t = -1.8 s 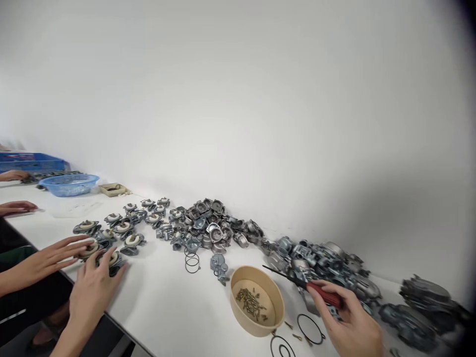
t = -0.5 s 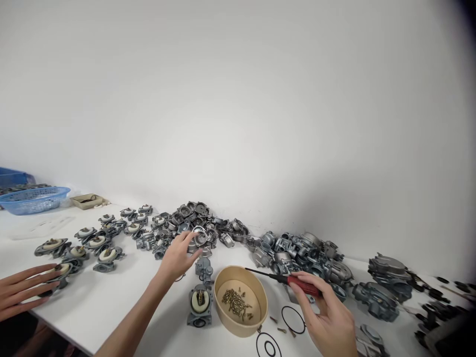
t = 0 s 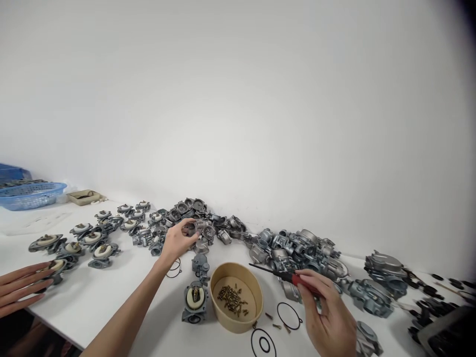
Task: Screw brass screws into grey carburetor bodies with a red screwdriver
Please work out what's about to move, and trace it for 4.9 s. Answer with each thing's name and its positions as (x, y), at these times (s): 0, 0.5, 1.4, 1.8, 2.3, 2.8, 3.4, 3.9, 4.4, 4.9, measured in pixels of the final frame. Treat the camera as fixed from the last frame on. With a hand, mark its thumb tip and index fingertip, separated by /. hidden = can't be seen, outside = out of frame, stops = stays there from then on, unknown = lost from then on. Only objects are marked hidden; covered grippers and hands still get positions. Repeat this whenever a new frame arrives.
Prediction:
red screwdriver: (293, 279) (225, 259) hidden hidden (241, 283) (251, 244) (236, 254) (236, 256) (241, 251) (241, 245)
grey carburetor body with cream float: (196, 302) (196, 302) (195, 307) (195, 308) (191, 313) (192, 311) (191, 316) (192, 317) (192, 316) (192, 312)
grey metal carburetor bowl cover: (202, 233) (196, 270) (213, 270) (206, 278) (193, 299) (194, 300) (194, 306) (194, 306) (195, 305) (195, 301)
brass screw: hidden hidden hidden hidden hidden hidden hidden hidden (233, 276) (217, 267)
left hand: (199, 232)/(195, 222) (187, 269)/(199, 253) (186, 292)/(192, 292) (187, 300)/(190, 297) (186, 321)/(187, 276) (188, 320)/(187, 275) (187, 320)/(185, 282) (185, 322)/(183, 284) (186, 321)/(185, 282) (187, 309)/(185, 273)
right hand: (300, 284)/(297, 276) (207, 294)/(197, 259) (214, 285)/(207, 252) (203, 296)/(197, 260) (186, 321)/(180, 280) (242, 238)/(236, 227) (229, 252)/(233, 249) (228, 252)/(233, 251) (234, 246)/(239, 245) (237, 241)/(241, 238)

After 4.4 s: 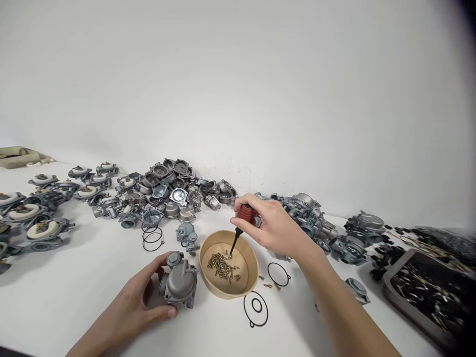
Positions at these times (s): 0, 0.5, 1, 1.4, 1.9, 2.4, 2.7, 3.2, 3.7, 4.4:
red screwdriver: (241, 224) (248, 222) (239, 230) (235, 236) (231, 242) (231, 244) stops
brass screw: (231, 256) (211, 254) (205, 266) (199, 272) (199, 278) (200, 279) (202, 280) (201, 283) (201, 285) (200, 286)
left hand: (171, 299)/(168, 255) (172, 291)/(167, 249) (185, 294)/(169, 258) (178, 292)/(174, 265) stops
right hand: (231, 219)/(237, 217) (241, 216)/(247, 212) (230, 228)/(237, 222) (226, 233)/(232, 225) (221, 243)/(227, 232) (221, 245)/(226, 234) (220, 245)/(227, 233) (220, 244)/(226, 233) (220, 245)/(225, 234) (217, 249)/(222, 235)

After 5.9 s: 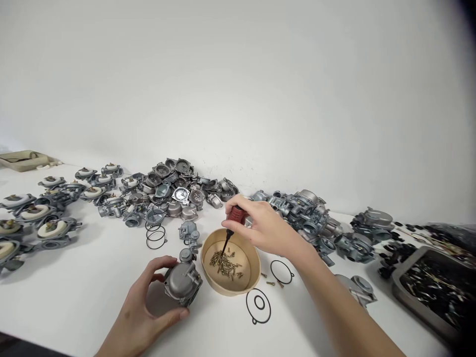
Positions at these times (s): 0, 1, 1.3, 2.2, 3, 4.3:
red screwdriver: (232, 226) (234, 230) (234, 232) (236, 224) (231, 229) (244, 224)
left hand: (183, 296)/(173, 263) (176, 283)/(174, 264) (164, 272)/(174, 263) (163, 270)/(173, 265) (163, 270)/(174, 265) (162, 272)/(162, 252)
right hand: (222, 221)/(228, 218) (222, 227)/(227, 223) (223, 229)/(225, 225) (228, 222)/(231, 222) (224, 226)/(227, 227) (237, 221)/(239, 222)

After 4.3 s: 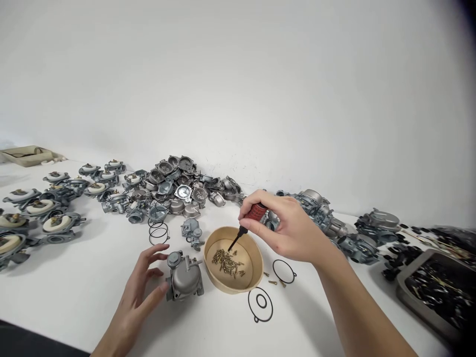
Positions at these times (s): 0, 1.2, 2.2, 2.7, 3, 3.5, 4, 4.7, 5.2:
red screwdriver: (248, 222) (239, 252) (226, 259) (223, 259) (225, 259) (224, 259) (224, 259) (263, 216) (247, 218)
brass screw: (228, 252) (200, 289) (188, 295) (184, 294) (188, 292) (187, 293) (185, 295) hidden hidden
left hand: (165, 268)/(165, 249) (185, 298)/(180, 257) (185, 299)/(181, 257) (185, 298)/(181, 256) (185, 299)/(181, 257) (184, 298)/(181, 257) (184, 297)/(180, 256) (170, 287)/(176, 252) (180, 300)/(178, 250)
right hand: (242, 219)/(243, 220) (235, 249)/(240, 248) (223, 257)/(226, 256) (217, 259)/(223, 259) (220, 257)/(223, 258) (217, 259)/(222, 258) (219, 261)/(225, 255) (264, 214)/(268, 204) (245, 217)/(250, 195)

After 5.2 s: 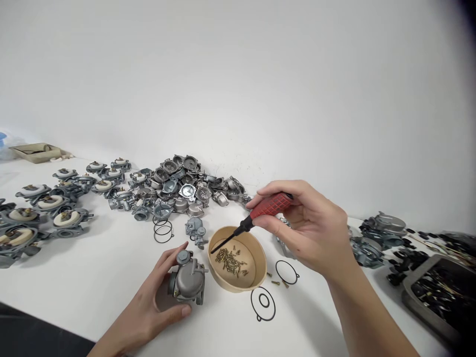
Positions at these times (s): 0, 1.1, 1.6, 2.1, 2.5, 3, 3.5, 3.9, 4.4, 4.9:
red screwdriver: (254, 217) (220, 243) (214, 247) (212, 252) (214, 249) (212, 250) (213, 250) (211, 250) (211, 253) (210, 261)
left hand: (185, 296)/(183, 247) (190, 298)/(188, 261) (190, 299)/(187, 263) (189, 299)/(188, 261) (193, 296)/(192, 267) stops
right hand: (252, 217)/(258, 195) (220, 242)/(211, 217) (221, 244)/(199, 215) (225, 251)/(196, 227) (224, 247)/(199, 222) (222, 248)/(199, 220) (212, 256)/(198, 235) (215, 254)/(200, 228) (215, 256)/(201, 234) (215, 266)/(199, 254)

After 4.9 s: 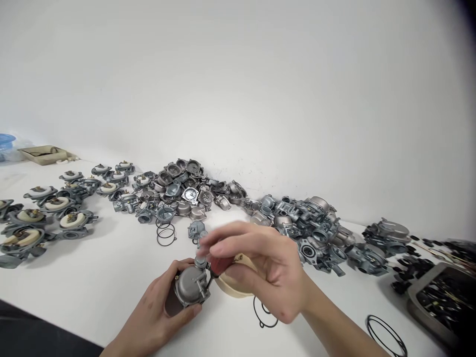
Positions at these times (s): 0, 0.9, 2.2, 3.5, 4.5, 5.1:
red screwdriver: (219, 264) (221, 257) (226, 254) (218, 264) (239, 237) (229, 251)
left hand: (196, 298)/(192, 270) (197, 300)/(193, 271) (197, 300)/(192, 273) (197, 299)/(193, 276) (190, 306)/(186, 250) (189, 315)/(187, 260)
right hand: (223, 269)/(209, 257) (218, 265)/(203, 237) (219, 262)/(206, 233) (216, 266)/(202, 252) (237, 238)/(243, 208) (227, 258)/(233, 221)

